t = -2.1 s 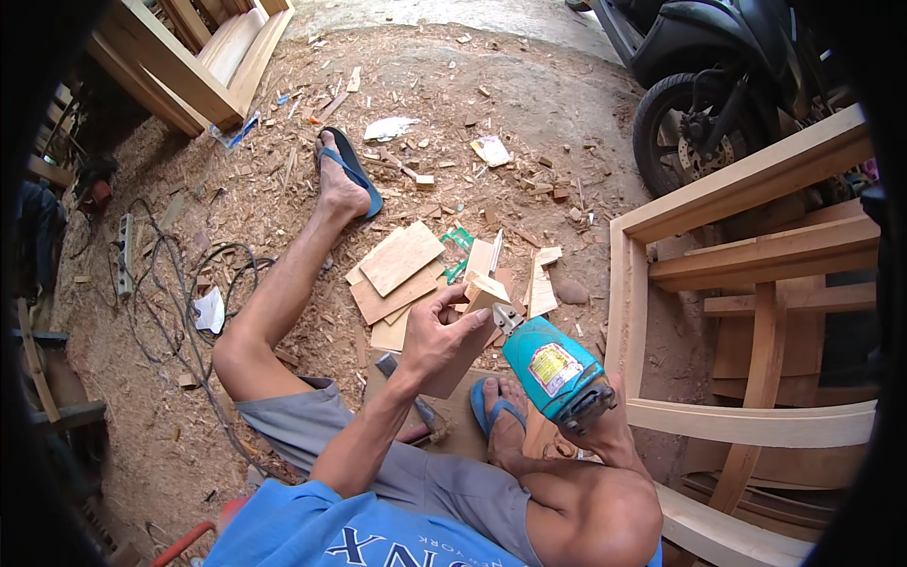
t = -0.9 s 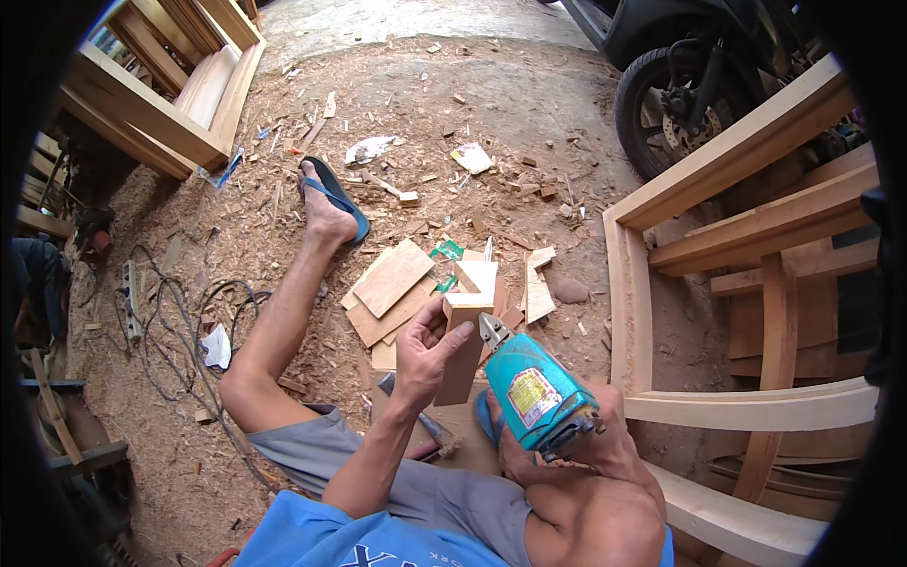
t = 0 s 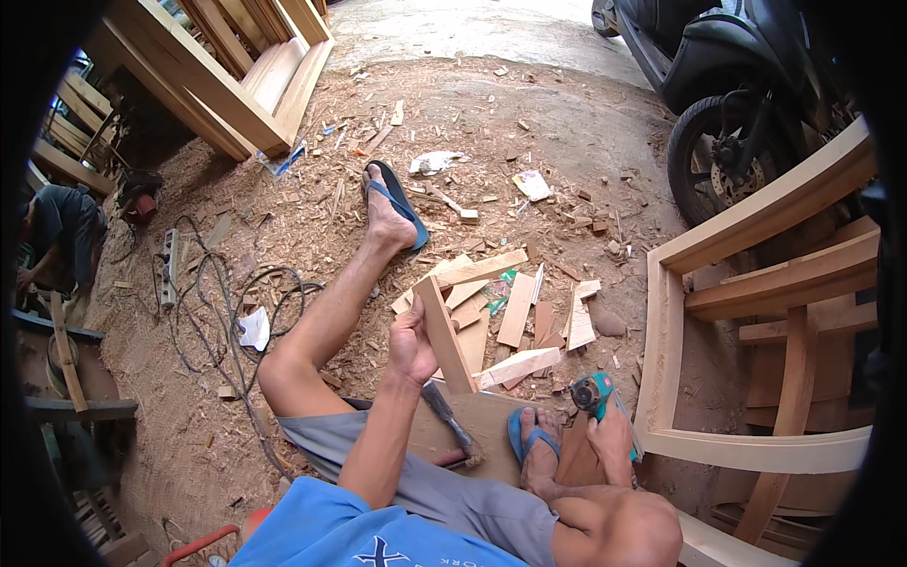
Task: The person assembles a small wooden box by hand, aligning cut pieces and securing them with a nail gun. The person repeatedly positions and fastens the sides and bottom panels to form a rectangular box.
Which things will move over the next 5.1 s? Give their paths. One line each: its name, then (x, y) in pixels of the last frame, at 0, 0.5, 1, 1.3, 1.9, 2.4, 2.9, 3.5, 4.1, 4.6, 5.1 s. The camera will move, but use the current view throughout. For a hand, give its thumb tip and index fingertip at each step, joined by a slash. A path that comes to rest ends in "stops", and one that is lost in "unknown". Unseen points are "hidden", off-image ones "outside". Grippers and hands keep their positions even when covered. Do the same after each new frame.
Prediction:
teal nail gun: (598, 398) (587, 396) (586, 417) stops
wooden box frame with tapered sides: (445, 329) (389, 330) (365, 343) (384, 333) (440, 331) (469, 355) (468, 357) (476, 374) (477, 374) (483, 374) (486, 377)
square plywood panel: (472, 340) (472, 340) (459, 347) (496, 344) (505, 302) (489, 311) (481, 318) (512, 350) (498, 350) (504, 348) (509, 348)
left hand: (417, 295)/(437, 288) (350, 302)/(370, 285) (308, 335)/(337, 344) (319, 324)/(354, 326) (387, 298)/(418, 278) (420, 300)/(444, 281) (427, 301)/(446, 281) (450, 306)/(477, 293) (454, 311)/(474, 294) (463, 314)/(478, 296) (465, 316)/(481, 302)
right hand: (586, 417)/(598, 399) (583, 404)/(592, 390) (465, 369)/(485, 375) (526, 355)/(528, 358) (583, 305)/(576, 301) (582, 312)/(584, 303) (576, 322)/(586, 303) (560, 308)/(574, 263) (565, 310)/(576, 273) (570, 307)/(584, 270) (571, 310)/(587, 269)

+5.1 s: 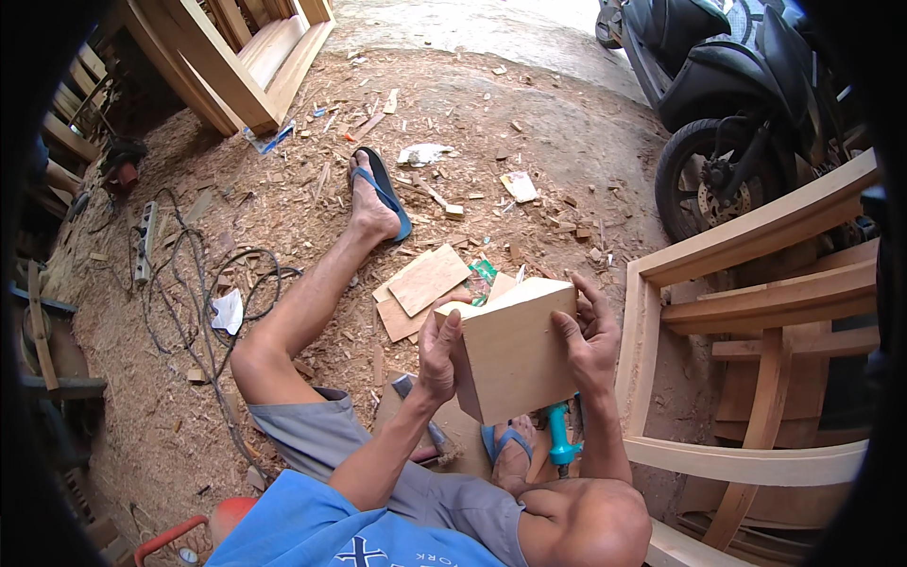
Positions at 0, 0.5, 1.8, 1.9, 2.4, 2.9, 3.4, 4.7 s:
teal nail gun: (558, 421) (558, 421) (558, 421) (558, 421) (558, 421) (560, 397) (624, 397) (626, 395)
wooden box frame with tapered sides: (466, 376) (467, 374) (505, 321) (505, 322) (496, 327) (447, 266) (458, 265) (475, 275)
square plywood panel: (519, 353) (522, 353) (520, 372) (519, 373) (514, 379) (488, 324) (511, 298) (521, 310)
left hand: (450, 313)/(466, 300) (453, 324)/(462, 307) (486, 343)/(491, 339) (499, 352)/(498, 343) (508, 357)/(498, 335) (454, 302)/(457, 298) (484, 280)/(473, 264) (498, 288)/(484, 278)
right hand: (555, 315)/(574, 275) (555, 315)/(575, 273) (533, 335)/(533, 298) (531, 337)/(530, 300) (520, 343)/(519, 306) (553, 417)/(584, 397) (602, 409)/(610, 405) (597, 412)/(612, 397)

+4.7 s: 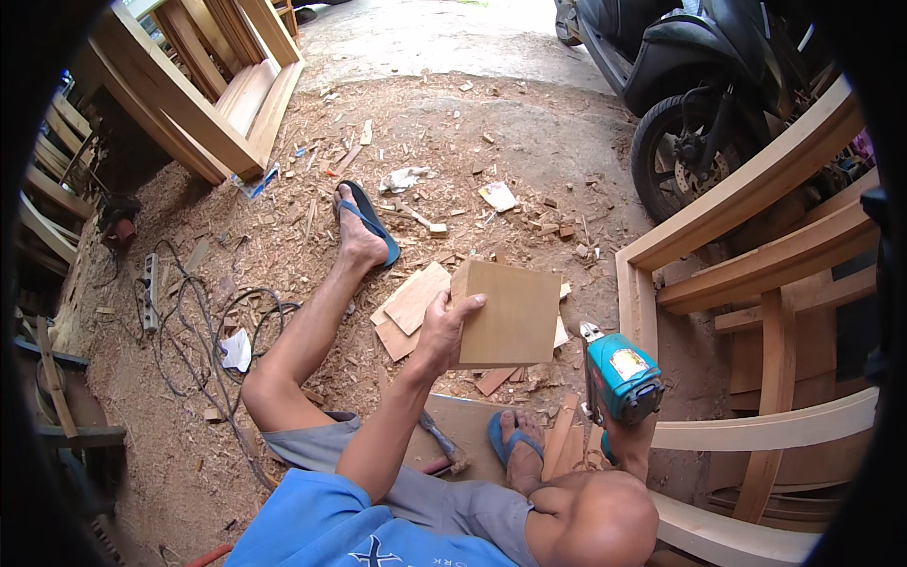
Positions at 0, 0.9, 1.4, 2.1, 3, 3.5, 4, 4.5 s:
teal nail gun: (621, 380) (574, 374) (564, 346) (558, 354) (558, 357) (571, 348) (569, 339) (615, 373)
wooden box frame with tapered sides: (459, 286) (424, 300) (439, 294) (447, 296) (444, 298) (456, 299) (463, 304) (478, 347)
square plywood panel: (507, 313) (455, 295) (487, 298) (497, 300) (494, 301) (505, 306) (510, 306) (467, 294)
left hand: (481, 295)/(470, 287) (455, 301)/(443, 291) (469, 313)/(462, 288) (477, 321)/(477, 294) (472, 327)/(472, 300) (475, 318)/(480, 301) (467, 303)/(489, 299) (409, 290)/(436, 282)
right hand: (596, 401)/(610, 384) (565, 397)/(574, 393) (559, 385)/(567, 376) (553, 397)/(555, 367) (552, 398)/(553, 365) (563, 387)/(567, 357) (559, 381)/(564, 349) (600, 401)/(610, 383)

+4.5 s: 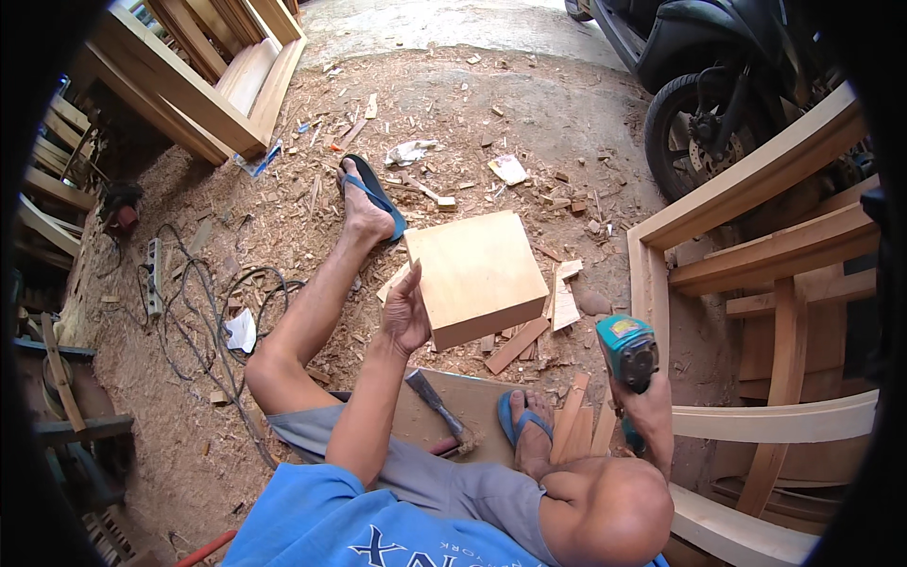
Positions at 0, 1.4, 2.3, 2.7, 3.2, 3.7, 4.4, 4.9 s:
teal nail gun: (628, 354) (575, 360) stops
wooden box frame with tapered sides: (488, 325) (528, 221) (541, 285) (551, 296) (520, 373) (511, 386) (512, 387) (512, 396)
square plywood panel: (476, 269) (486, 271) (520, 348) (525, 357) (504, 416) (505, 426) stops
left hand: (416, 265)/(445, 257) (437, 282)/(458, 258) (518, 318)/(525, 265) (522, 300)/(524, 284) (501, 384)/(504, 367) (499, 405)/(499, 380) (500, 406)/(503, 364) (498, 416)/(505, 373)
right hand: (612, 383)/(622, 365) (556, 309)/(575, 264) (583, 348)/(583, 308) (586, 339)/(578, 309) (553, 405)/(547, 381) (548, 424)/(543, 401) (554, 428)/(549, 395) (554, 435)/(549, 399)

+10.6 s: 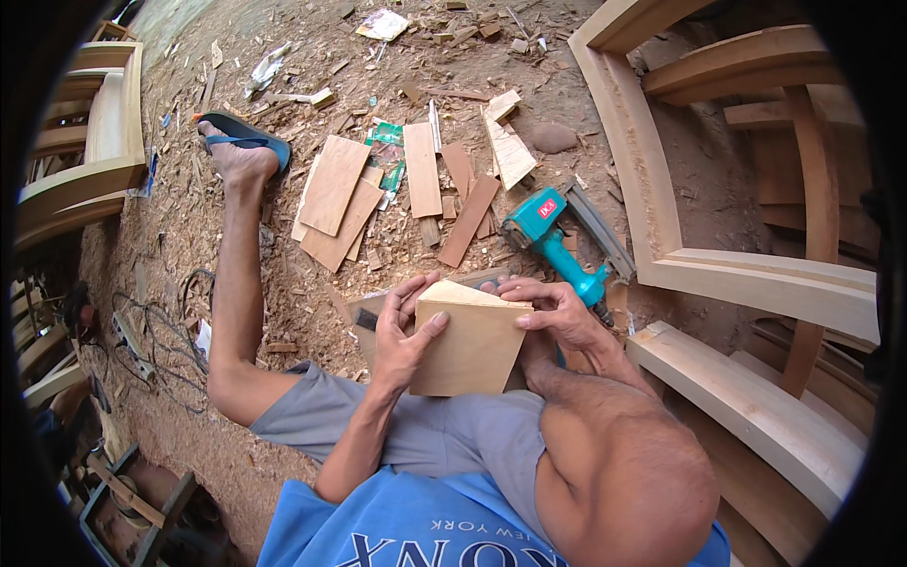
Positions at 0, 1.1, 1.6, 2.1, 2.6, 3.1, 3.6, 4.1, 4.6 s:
teal nail gun: (544, 227) (543, 226) (596, 236) (503, 359) (511, 360) (570, 383) (543, 385) (536, 381) (526, 387)
square plywood panel: (468, 349) (466, 348) (464, 344) (452, 363) (457, 365) (463, 354) (460, 354) stops
left hand: (447, 315)/(426, 278) (444, 317)/(429, 279) (452, 307)/(439, 273) (460, 302)/(445, 266) (465, 309)/(443, 267) (451, 327)/(434, 278) (448, 323)/(438, 284) stops
right hand: (523, 327)/(503, 300) (562, 281)/(574, 242) (583, 272)/(597, 257) (550, 409)/(556, 373) (561, 422)/(560, 382) (590, 446)/(588, 400) (573, 403)/(573, 364) (568, 408)/(557, 352) (557, 407)/(555, 360)

